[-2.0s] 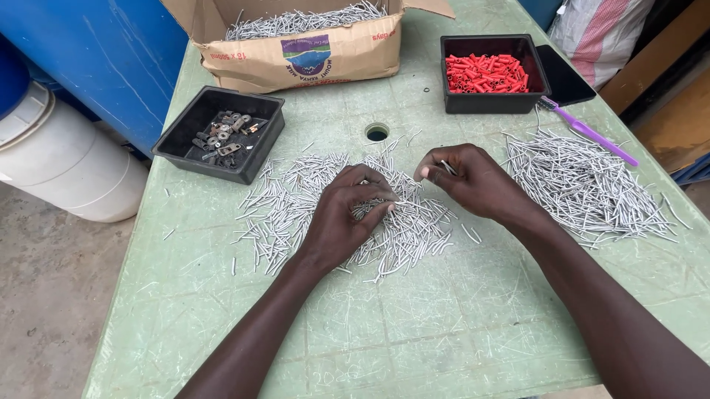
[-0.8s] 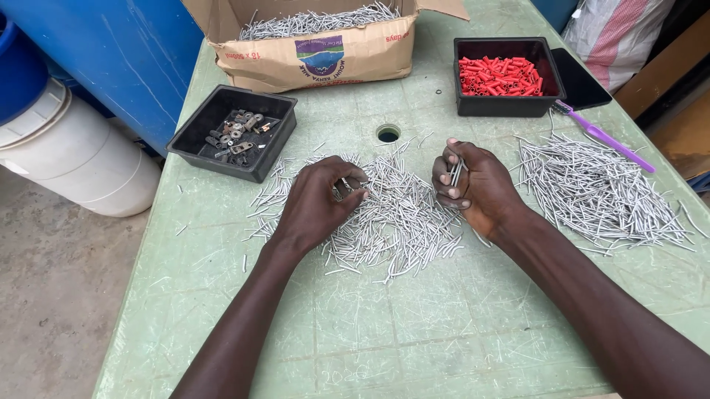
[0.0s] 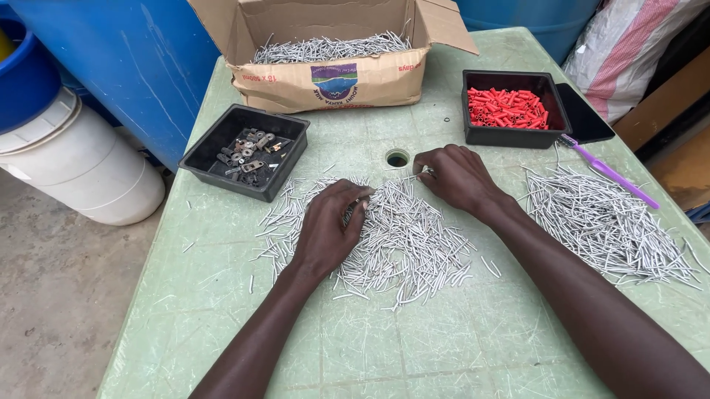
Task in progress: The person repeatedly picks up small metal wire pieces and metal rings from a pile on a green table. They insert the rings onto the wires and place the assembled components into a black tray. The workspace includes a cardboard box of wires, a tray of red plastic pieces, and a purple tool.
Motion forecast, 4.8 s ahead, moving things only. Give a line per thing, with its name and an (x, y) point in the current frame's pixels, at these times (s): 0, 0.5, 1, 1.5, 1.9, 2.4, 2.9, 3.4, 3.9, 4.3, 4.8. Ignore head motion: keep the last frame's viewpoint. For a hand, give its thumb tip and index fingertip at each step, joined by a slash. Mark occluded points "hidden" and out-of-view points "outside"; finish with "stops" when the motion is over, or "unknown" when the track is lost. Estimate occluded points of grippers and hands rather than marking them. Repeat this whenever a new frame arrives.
small bunch of grey wire pieces: (427, 171) (465, 176) (446, 191) (475, 175) (454, 195) (438, 205) (451, 197) (443, 209) (454, 183) (437, 212) (460, 190)
small bunch of grey wire pieces: (351, 208) (357, 216) (362, 214) (404, 207) (394, 184) (382, 192) (378, 190) (376, 191) (357, 199) (385, 213) (383, 207)
left hand: (363, 203)/(374, 191) (371, 208)/(382, 194) (376, 207)/(389, 195) (412, 212)/(414, 208) (408, 186)/(411, 186) (386, 187)/(398, 181) (384, 185)/(387, 176) (386, 188)/(390, 169) (358, 175)/(367, 185) (411, 217)/(419, 212) (415, 231)/(424, 218)
right hand: (423, 176)/(417, 175) (463, 167)/(452, 168) (437, 194)/(432, 192) (468, 158)/(464, 166) (436, 206)/(421, 204) (434, 216)/(422, 208) (432, 212)/(421, 212) (433, 219)/(426, 219) (428, 186)/(447, 204) (434, 227)/(418, 218) (436, 213)/(441, 210)

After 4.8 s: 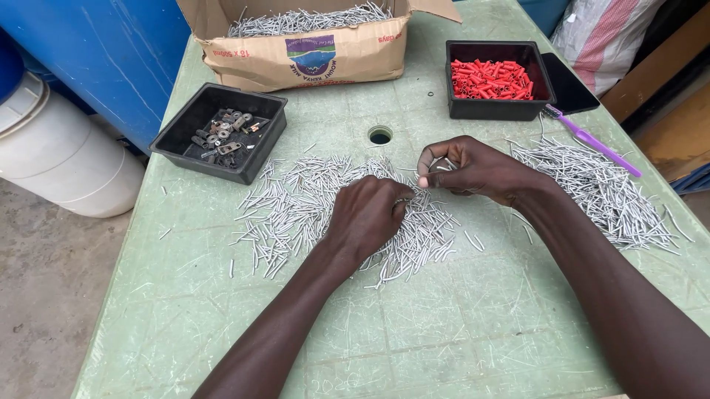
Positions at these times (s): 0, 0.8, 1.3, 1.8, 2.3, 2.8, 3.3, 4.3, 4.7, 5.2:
small bunch of grey wire pieces: (442, 164) (417, 180) (433, 161) (414, 175) (416, 179) (407, 186) (401, 184) (405, 179) (382, 190) (428, 161)
small bunch of grey wire pieces: (363, 184) (359, 173) (348, 182) (344, 178) (330, 163) (331, 173) (324, 176) (339, 216) (310, 183) (316, 191)
left hand: (398, 208)/(407, 195) (363, 165)/(363, 167) (347, 154)/(353, 172) (338, 154)/(350, 152) (350, 143)/(355, 157) (342, 149)/(352, 157) (319, 142)/(331, 165) (345, 226)/(342, 228) (317, 162)/(313, 174) (317, 155)/(330, 172)
right hand: (417, 188)/(422, 185) (399, 199)/(398, 194) (408, 175)/(402, 172) (379, 190)/(375, 187) (391, 190)/(385, 193) (385, 197)/(374, 191) (382, 186)/(384, 193) (374, 191)/(366, 188) (375, 196)/(362, 184) (416, 127)/(416, 150)

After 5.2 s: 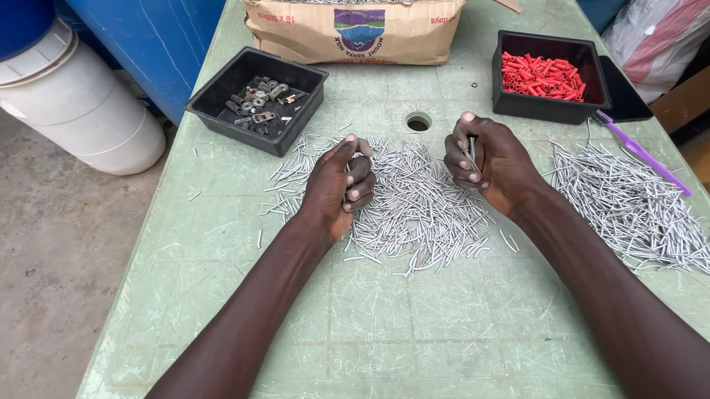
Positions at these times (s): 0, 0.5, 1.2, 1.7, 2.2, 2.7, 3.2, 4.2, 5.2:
small bunch of grey wire pieces: (470, 155) (495, 149) (508, 239) (535, 224) (539, 242) (493, 229) (457, 219) (457, 209) (429, 177)
small bunch of grey wire pieces: (349, 173) hidden hidden (358, 168) (355, 173) (360, 173) (367, 173) (415, 200) (369, 183)
left hand: (355, 136)/(367, 156) (402, 184)/(382, 184) (393, 145)/(371, 157) (368, 145)/(364, 153) (365, 133)/(370, 155) (375, 134)/(378, 160) (385, 143)/(390, 169) (450, 198)/(458, 206) (330, 136)/(381, 127)
right hand: (463, 118)/(459, 142) (455, 155)/(451, 166) (511, 247)/(515, 247) (523, 227)/(531, 216) (506, 228)/(488, 253) (478, 252)/(471, 236) (457, 220)/(461, 221) (448, 195)/(420, 196) (396, 173)/(393, 182)

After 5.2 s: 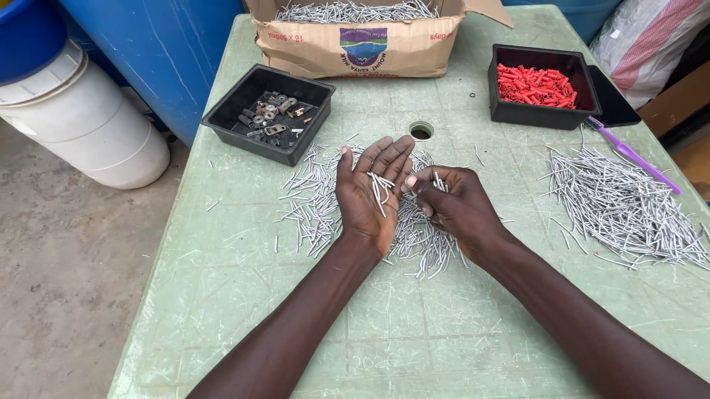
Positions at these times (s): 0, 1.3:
small bunch of grey wire pieces: (437, 182) outside
left hand: (344, 145)/(390, 136) (325, 130)/(354, 122)
right hand: (406, 179)/(403, 187) outside

